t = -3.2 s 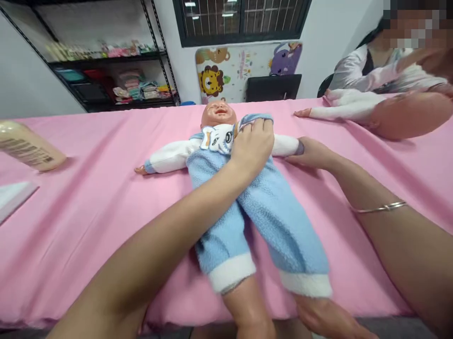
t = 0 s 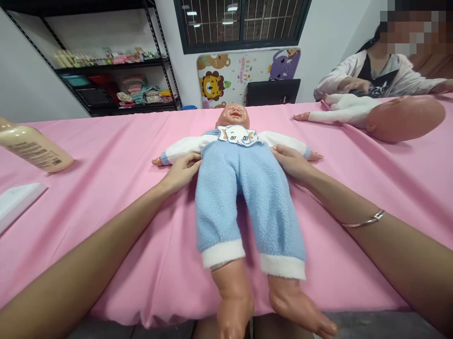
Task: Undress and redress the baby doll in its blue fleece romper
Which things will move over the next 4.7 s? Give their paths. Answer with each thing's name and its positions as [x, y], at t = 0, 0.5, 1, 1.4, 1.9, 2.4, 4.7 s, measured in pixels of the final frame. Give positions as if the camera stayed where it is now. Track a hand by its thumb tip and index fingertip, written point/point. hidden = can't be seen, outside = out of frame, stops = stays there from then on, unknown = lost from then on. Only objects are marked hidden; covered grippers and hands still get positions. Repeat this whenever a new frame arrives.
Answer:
baby doll in blue fleece romper: [241, 171] [236, 171] [235, 169] [232, 166] [234, 170] [232, 169] [236, 167]
left hand: [206, 161]/[206, 164] [202, 170]/[207, 161] [194, 155]/[187, 161] [202, 155]/[198, 151] [202, 154]/[202, 155] [202, 149]/[199, 156] [214, 135]/[207, 134]
right hand: [265, 150]/[271, 157] [260, 151]/[256, 149] [268, 144]/[272, 145] [230, 186]/[229, 181] [201, 270]/[213, 278] [229, 159]/[228, 150] [256, 132]/[250, 131]

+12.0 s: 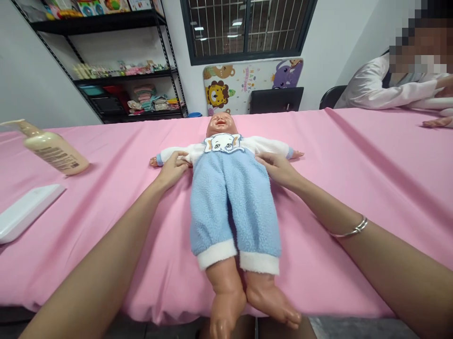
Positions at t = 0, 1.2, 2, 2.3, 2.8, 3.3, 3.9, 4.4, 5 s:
left hand: [189, 167]/[189, 156] [184, 155]/[184, 140] [203, 148]/[196, 161] [204, 152]/[197, 164] [204, 154]/[200, 158] [204, 154]/[200, 158] [204, 153]/[202, 161] [219, 155]/[216, 146] [191, 156]/[187, 151]
right hand: [255, 157]/[252, 163] [264, 163]/[265, 160] [251, 155]/[256, 161] [255, 161]/[259, 159] [194, 257]/[189, 233] [205, 231]/[194, 212] [253, 154]/[259, 161] [253, 154]/[256, 143] [257, 154]/[256, 149]

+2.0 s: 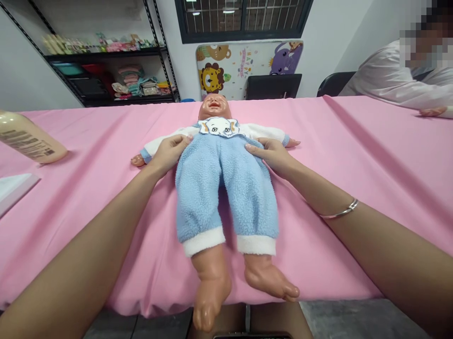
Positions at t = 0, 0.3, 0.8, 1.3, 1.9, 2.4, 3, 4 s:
left hand: [193, 133]/[186, 149] [194, 138]/[187, 151] [194, 141]/[191, 145] [195, 140]/[191, 145] [195, 140]/[193, 148] [210, 141]/[208, 131] [181, 143]/[177, 138] [185, 135]/[182, 148]
right hand: [245, 142]/[251, 149] [249, 148]/[254, 147] [183, 251]/[178, 225] [194, 223]/[182, 203] [247, 140]/[253, 148] [248, 140]/[252, 129] [252, 141]/[251, 136] [253, 138]/[257, 148]

